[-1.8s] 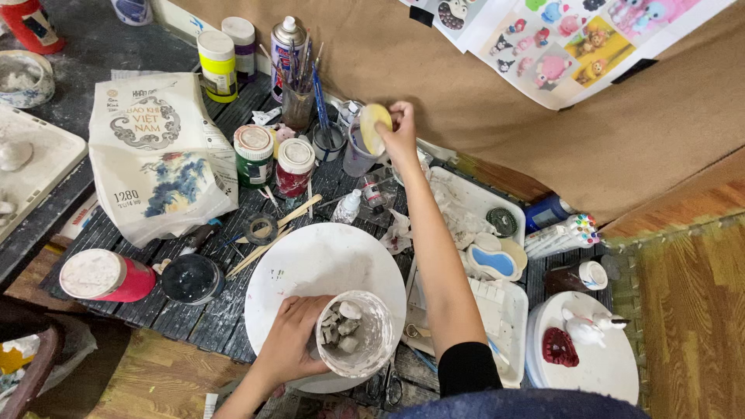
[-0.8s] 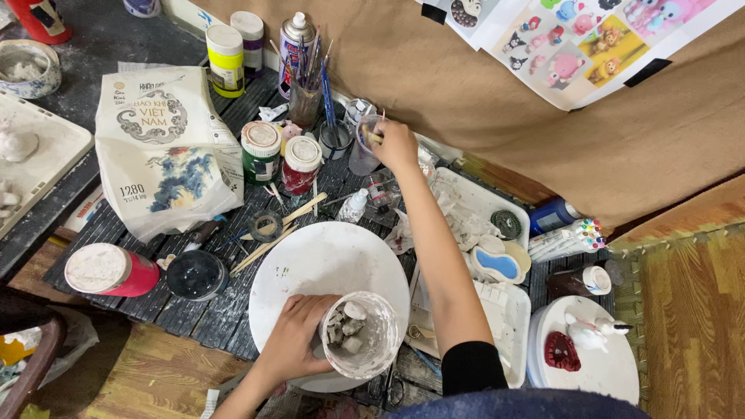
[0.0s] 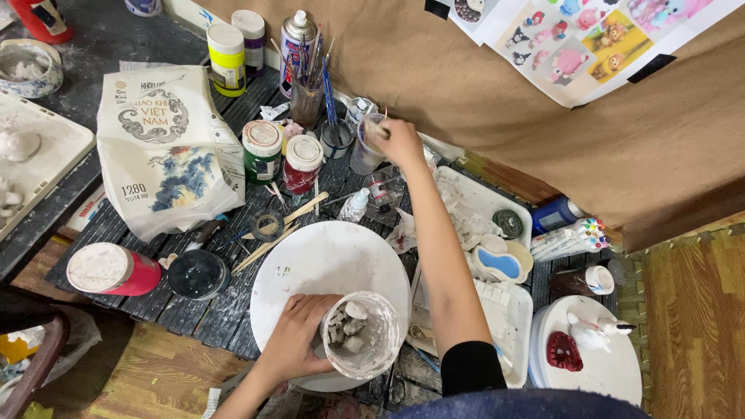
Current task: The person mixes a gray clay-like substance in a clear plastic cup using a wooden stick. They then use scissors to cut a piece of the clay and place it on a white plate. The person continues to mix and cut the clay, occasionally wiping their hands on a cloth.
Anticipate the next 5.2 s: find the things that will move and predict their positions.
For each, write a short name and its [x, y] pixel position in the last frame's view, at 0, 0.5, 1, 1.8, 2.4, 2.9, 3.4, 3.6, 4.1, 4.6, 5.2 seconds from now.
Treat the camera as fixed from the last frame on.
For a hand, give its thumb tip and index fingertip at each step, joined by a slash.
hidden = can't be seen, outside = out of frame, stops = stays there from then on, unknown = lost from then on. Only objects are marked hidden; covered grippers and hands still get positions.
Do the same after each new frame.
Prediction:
yellow sponge: [377, 130] [402, 128] [396, 123] [391, 277] [372, 297] [360, 307] hidden hidden hidden [377, 309] hidden
left hand: [348, 362]/[340, 297] [347, 359]/[337, 295] [347, 362]/[340, 297] [346, 355]/[333, 300] [344, 358]/[332, 305] stops
right hand: [370, 135]/[379, 135] [406, 113]/[406, 119] [409, 109]/[406, 107] [406, 259]/[402, 251] [358, 298]/[373, 288] [340, 309]/[354, 295] [333, 322]/[344, 318] [332, 325]/[342, 322] [333, 332]/[343, 326] [384, 313]/[370, 292] [353, 324]/[377, 342]

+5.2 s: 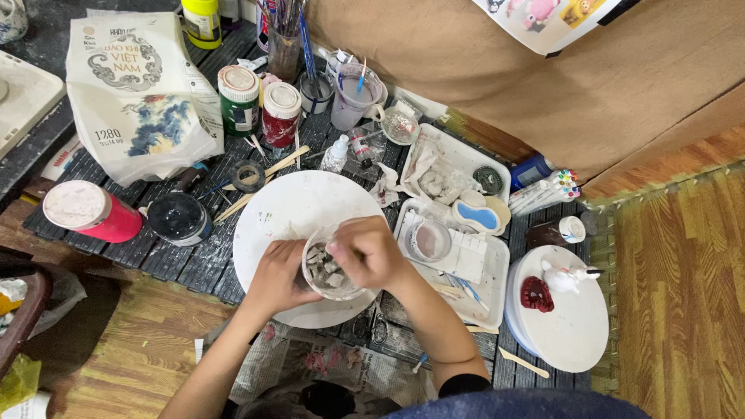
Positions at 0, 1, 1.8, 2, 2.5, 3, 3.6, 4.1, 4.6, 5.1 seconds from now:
yellow sponge: hidden [345, 245] [401, 257] [399, 262] [396, 275] [393, 288] hidden hidden hidden hidden
clear plastic cup of gray clay: [336, 263] [338, 262] [338, 271] [336, 260] [325, 275] [327, 297] [332, 299] [335, 298] [332, 298] [338, 295]
left hand: [327, 291]/[312, 243] [332, 287]/[319, 243] [341, 289]/[313, 245] [353, 298]/[311, 236] [345, 287]/[318, 245] [337, 300]/[318, 260] [344, 306]/[333, 260] stops
right hand: [331, 244]/[355, 263] [369, 238]/[361, 250] [427, 243]/[406, 244] [354, 266]/[349, 256] [346, 279]/[342, 265] [379, 271]/[380, 266] [363, 294]/[364, 294] [363, 297]/[361, 298] [347, 296]/[346, 293] [356, 300]/[355, 285]

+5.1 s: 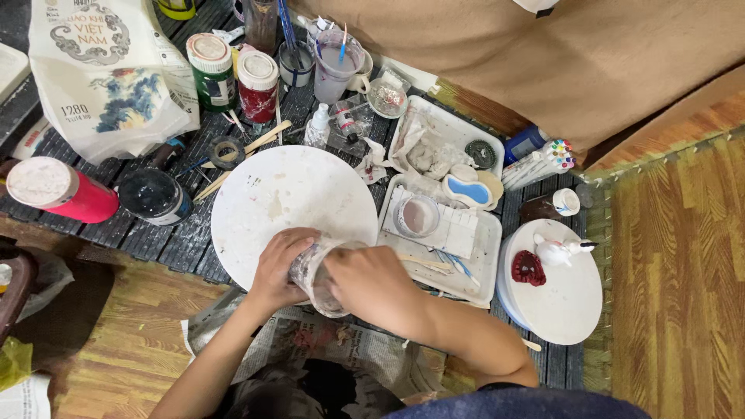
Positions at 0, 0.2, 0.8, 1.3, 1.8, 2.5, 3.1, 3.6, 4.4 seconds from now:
yellow sponge: hidden [384, 254] [370, 234] [358, 218] stops
clear plastic cup of gray clay: [322, 275] [295, 245] [305, 243] [318, 247] [315, 253] [313, 255] [324, 267] stops
left hand: [334, 287]/[311, 240] [318, 278]/[286, 221] [304, 262]/[291, 231] [317, 287]/[301, 228] [309, 270]/[290, 226] [311, 269]/[291, 233] [320, 291]/[314, 240] [310, 275]/[300, 239] [322, 286]/[290, 233]
right hand: [341, 280]/[339, 264] [372, 241]/[370, 238] [338, 251]/[342, 226] [284, 274]/[308, 227] [291, 260]/[313, 222] [304, 281]/[297, 275] [318, 277]/[312, 251] [311, 274]/[317, 233] [310, 277]/[313, 245]

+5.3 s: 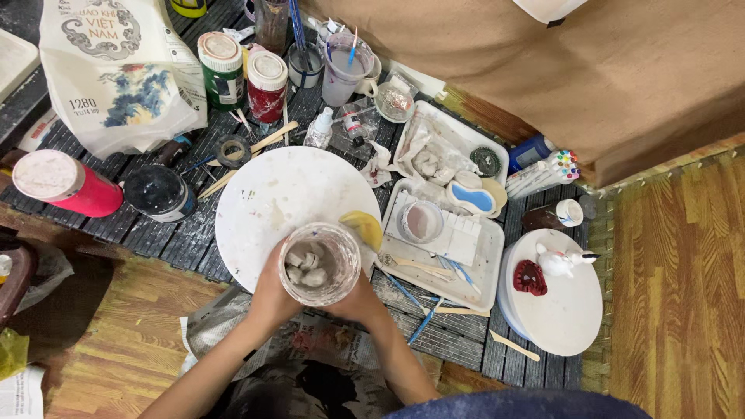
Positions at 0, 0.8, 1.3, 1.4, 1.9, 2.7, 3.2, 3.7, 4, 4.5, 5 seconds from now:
clear plastic cup of gray clay: [319, 264] [321, 273] [324, 276] [330, 273] [309, 264] [317, 264] [309, 234] [313, 246] [337, 240] [358, 221] [358, 221]
left hand: [323, 282]/[296, 234] [308, 267]/[296, 235] [322, 276]/[302, 233] [332, 286]/[305, 232] [327, 295]/[287, 231] [328, 283]/[310, 237] [323, 268]/[298, 226] [342, 279]/[311, 233] [351, 299]/[302, 240] [295, 297]/[282, 279] [412, 374]/[420, 350]
right hand: [308, 295]/[315, 254] [298, 267]/[308, 230] [296, 280]/[302, 242] [300, 281]/[305, 244] [322, 291]/[346, 240] [311, 313]/[319, 297] [420, 291]/[431, 274] [494, 337]/[508, 328] [472, 356]/[477, 345] [462, 330]/[463, 316] [461, 331]/[466, 325]

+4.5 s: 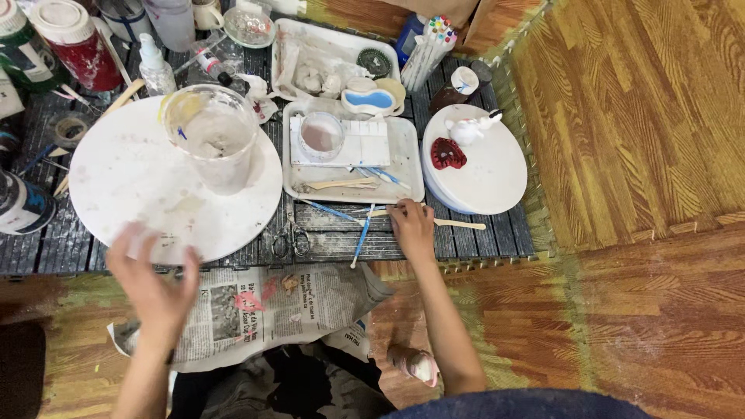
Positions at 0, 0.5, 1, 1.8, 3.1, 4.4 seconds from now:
clear plastic cup of gray clay: [214, 137] [214, 137] [214, 137] [212, 155] [233, 235] [229, 241]
wooden sculpting stick: [384, 213] [400, 213] [412, 201] [233, 151] hidden [210, 239]
blue sculpting tool with white tips: [363, 235] [361, 228] [357, 218] [251, 305] stops
left hand: [190, 244]/[157, 228] [359, 275]/[359, 251] [338, 232]/[346, 220] [245, 190]/[186, 145] [242, 238]/[187, 198] [248, 243]/[188, 201]
right hand: [394, 219]/[389, 205] [393, 220]/[394, 212] [425, 202]/[443, 188] [235, 132]/[222, 117] [229, 248]/[205, 249] [233, 236]/[224, 241]

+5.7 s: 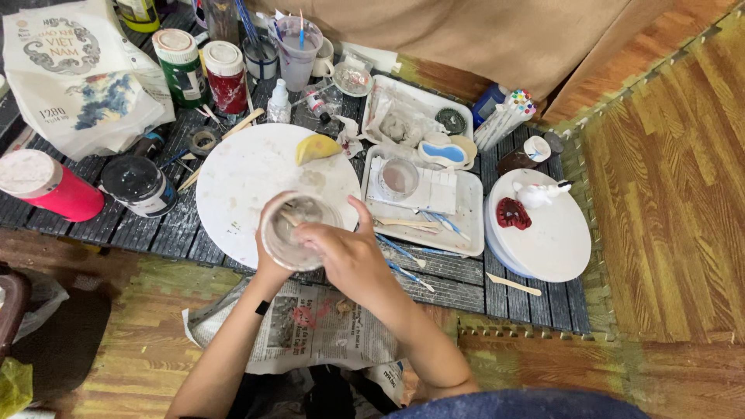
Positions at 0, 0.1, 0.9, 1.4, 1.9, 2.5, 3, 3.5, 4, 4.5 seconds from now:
clear plastic cup of gray clay: [298, 230] [301, 233] [298, 193] [285, 185] [283, 184] [290, 190] [297, 191] [296, 194] [294, 190] [288, 189]
wooden sculpting stick: [294, 221] [318, 217] [303, 189] [295, 173] [291, 174] [292, 187] [297, 199] [292, 213] [312, 184] [295, 185]
left hand: [324, 241]/[293, 197] [329, 242]/[300, 199] [317, 227]/[276, 184] [313, 220]/[276, 183] [308, 217]/[283, 194] [307, 223]/[276, 193] [311, 225]/[272, 191] stops
right hand: [316, 239]/[305, 231] [336, 232]/[329, 227] [315, 208]/[304, 203] [297, 173]/[291, 170] [289, 176]/[287, 174] [300, 167]/[296, 169] [305, 184]/[300, 185] [293, 208]/[287, 207] [330, 170]/[321, 177] [300, 184]/[293, 186]

